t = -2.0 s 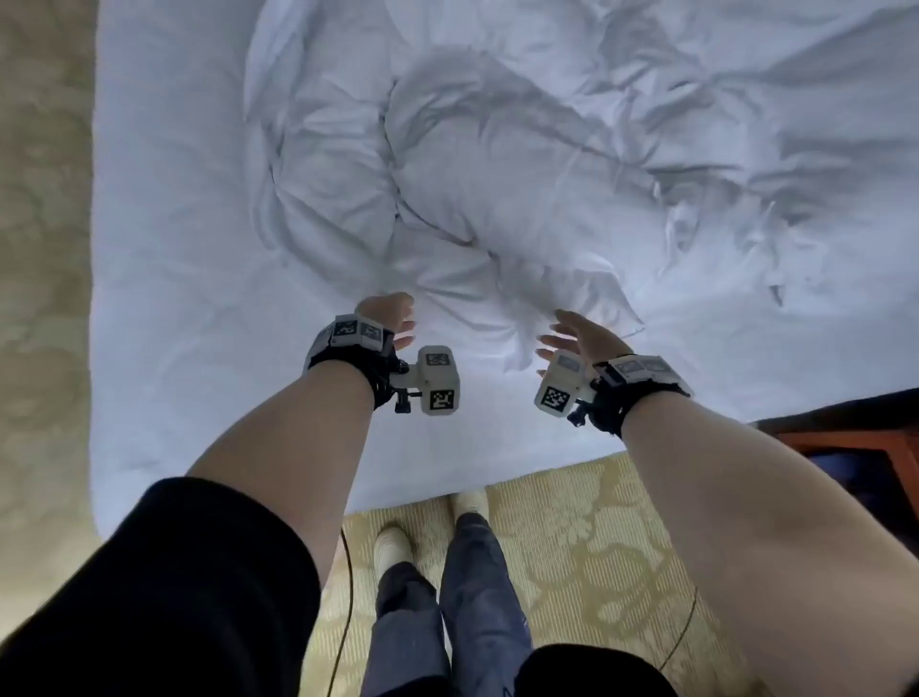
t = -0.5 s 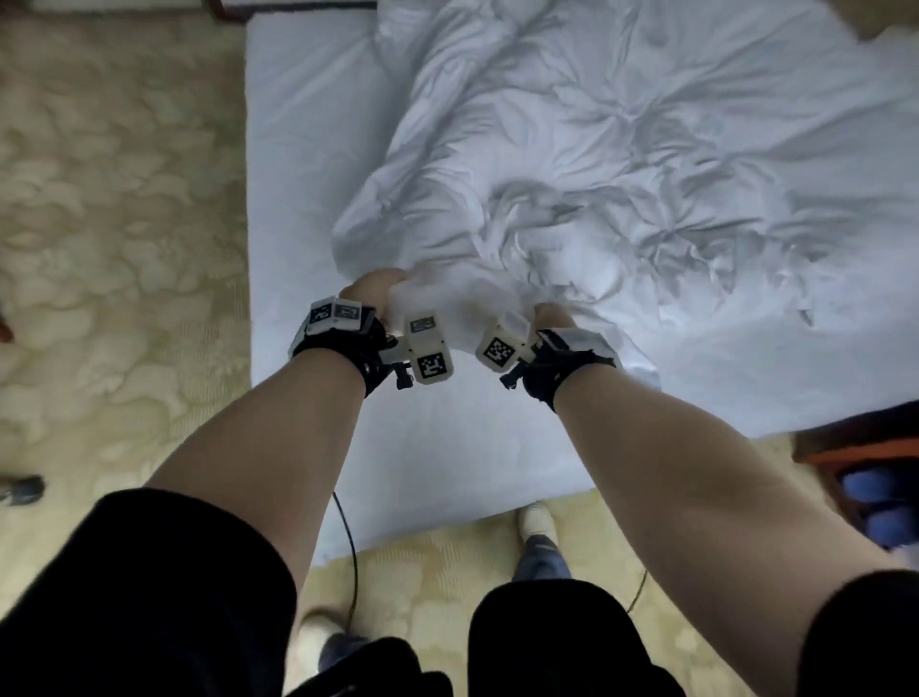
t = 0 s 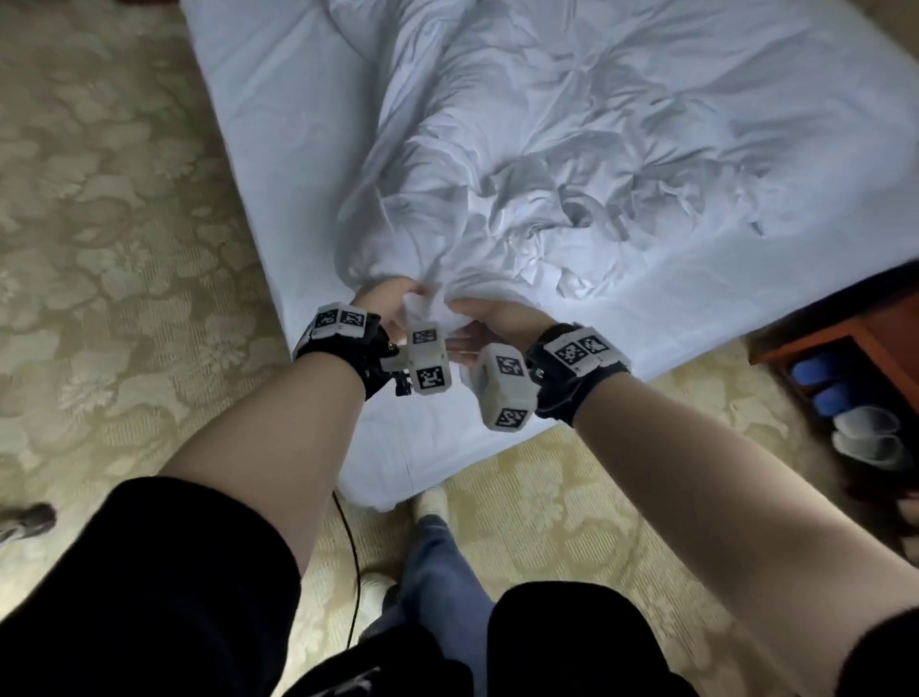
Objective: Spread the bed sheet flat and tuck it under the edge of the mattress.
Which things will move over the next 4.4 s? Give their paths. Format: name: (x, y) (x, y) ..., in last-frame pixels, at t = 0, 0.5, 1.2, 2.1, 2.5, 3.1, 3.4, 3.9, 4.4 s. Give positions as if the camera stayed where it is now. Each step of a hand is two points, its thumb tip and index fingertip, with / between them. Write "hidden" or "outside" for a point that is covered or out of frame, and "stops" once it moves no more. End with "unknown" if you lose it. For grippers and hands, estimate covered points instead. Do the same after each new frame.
white duvet: (574, 158) (542, 167) (459, 188) (362, 317) (337, 332) (475, 159) stops
left hand: (429, 290)/(428, 301) (390, 279)/(382, 301) (333, 295)/(347, 316) (241, 398)/(250, 400) (235, 431)/(217, 437) (285, 415)/(275, 414) (357, 431)/(366, 413) (605, 476)/(604, 452) (758, 354)/(760, 343)
right hand: (449, 307)/(445, 320) (528, 319)/(523, 347) (431, 318)/(418, 349) (329, 514)/(355, 528) (317, 537)/(315, 552) (365, 468)/(353, 475) (407, 470)/(420, 462) (666, 511)/(672, 493) (794, 388)/(792, 377)

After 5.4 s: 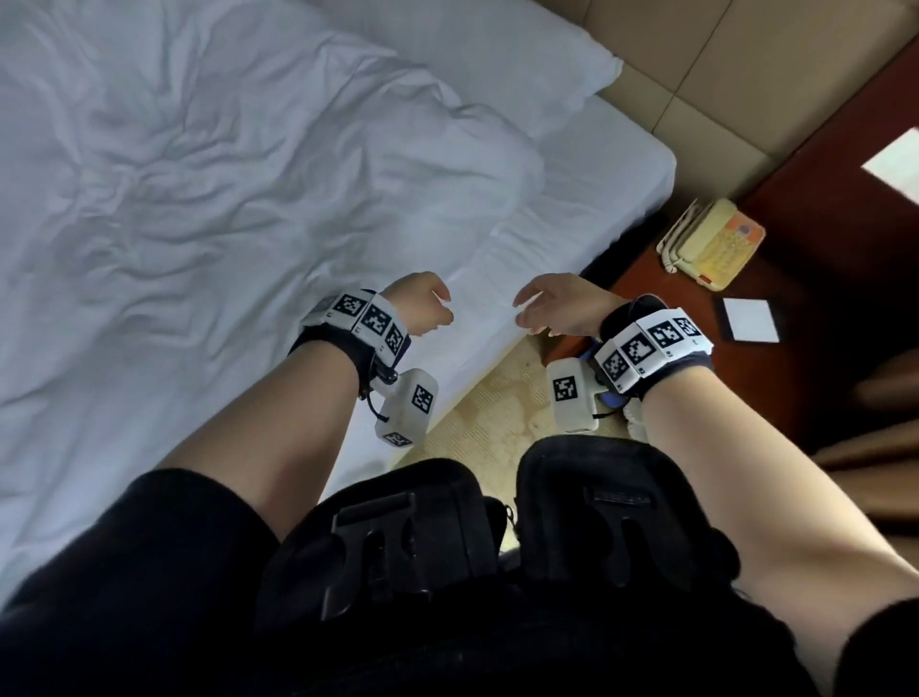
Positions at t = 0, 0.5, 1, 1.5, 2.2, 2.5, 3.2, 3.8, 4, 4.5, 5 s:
white duvet: (201, 201) (201, 201) (201, 201) (201, 201) (292, 95) (290, 23) (233, 61) (227, 45) (223, 52) (215, 107) (254, 128)
left hand: (449, 314)/(448, 300) (475, 176)/(472, 173) (450, 103)/(447, 104) (424, 75)/(396, 58) (451, 94)/(395, 79) (450, 71)/outside (383, 93)/(390, 89) outside/(418, 59) (395, 82)/(402, 80) (362, 157)/(351, 183) (404, 172)/(394, 183)
right hand: (515, 319)/(516, 307) (530, 175)/(531, 172) (508, 100)/(506, 101) (471, 102)/(470, 100) (452, 113)/(448, 118) (452, 47)/(452, 60) (443, 126)/(440, 122) (420, 17)/(422, 2) (428, 81)/(416, 65) (468, 179)/(463, 139) (475, 213)/(472, 211)

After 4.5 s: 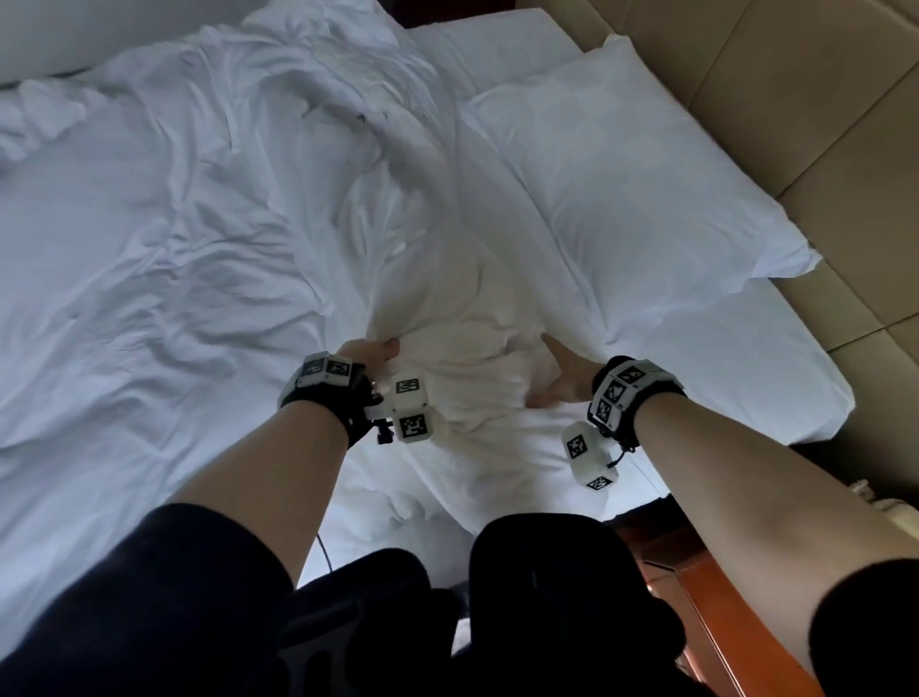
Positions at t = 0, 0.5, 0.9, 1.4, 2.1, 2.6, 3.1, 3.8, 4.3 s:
white duvet: (244, 259) (279, 284) (282, 309) (348, 242) (415, 229) (479, 206) (597, 173) (724, 321) (764, 330)
left hand: (400, 342)/(383, 357) (452, 363)/(440, 361) (428, 395)/(417, 383) (610, 357)/(612, 318) (590, 363)/(593, 350) (665, 273)/(657, 271) (848, 234)/(847, 207) (823, 158)/(812, 156) (866, 178)/(854, 175)
right hand: (525, 404)/(547, 334) (519, 445)/(519, 437) (551, 430)/(552, 373) (629, 353)/(624, 352) (798, 353)/(837, 342) (899, 330)/outside outside outside outside

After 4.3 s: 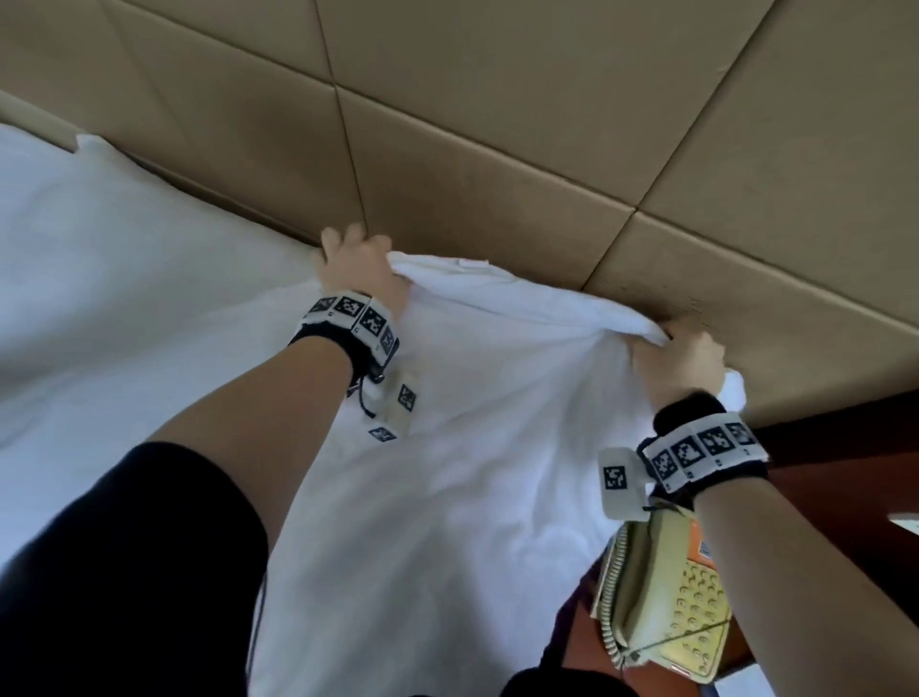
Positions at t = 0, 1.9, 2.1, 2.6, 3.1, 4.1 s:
white duvet: (431, 474) (26, 493) (10, 530) outside (214, 443) (290, 398)
left hand: (393, 267)/(385, 260) (310, 468)/(290, 473) (313, 493)/(296, 492) (299, 472)/(274, 465) (222, 175)/(200, 182) (247, 204)/(230, 183)
right hand: (647, 333)/(645, 346) (299, 465)/(332, 465) (336, 507)/(340, 491) (326, 459)/(311, 434) (337, 197)/(321, 178) (388, 222)/(398, 217)

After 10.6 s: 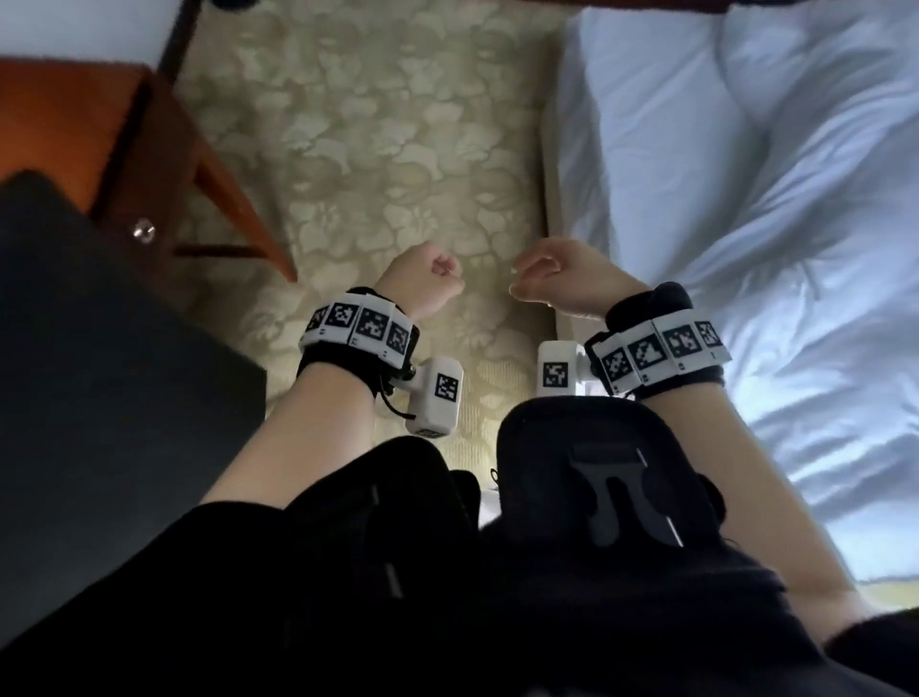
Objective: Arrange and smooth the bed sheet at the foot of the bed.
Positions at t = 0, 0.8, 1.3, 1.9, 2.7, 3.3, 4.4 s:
white duvet: (833, 273) (833, 273) (833, 273) (833, 273) (833, 273) (887, 218) (882, 164)
left hand: (460, 277)/(461, 271) (621, 141)/(630, 135) (643, 24)/(651, 27) outside outside/(807, 2) (851, 51)/(830, 54) (733, 20)/(730, 37)
right hand: (513, 286)/(513, 270) (671, 171)/(676, 171) (681, 46)/(685, 53) (722, 13)/(728, 19) (834, 34)/(845, 45) (805, 90)/(858, 98) (858, 13)/(871, 53)

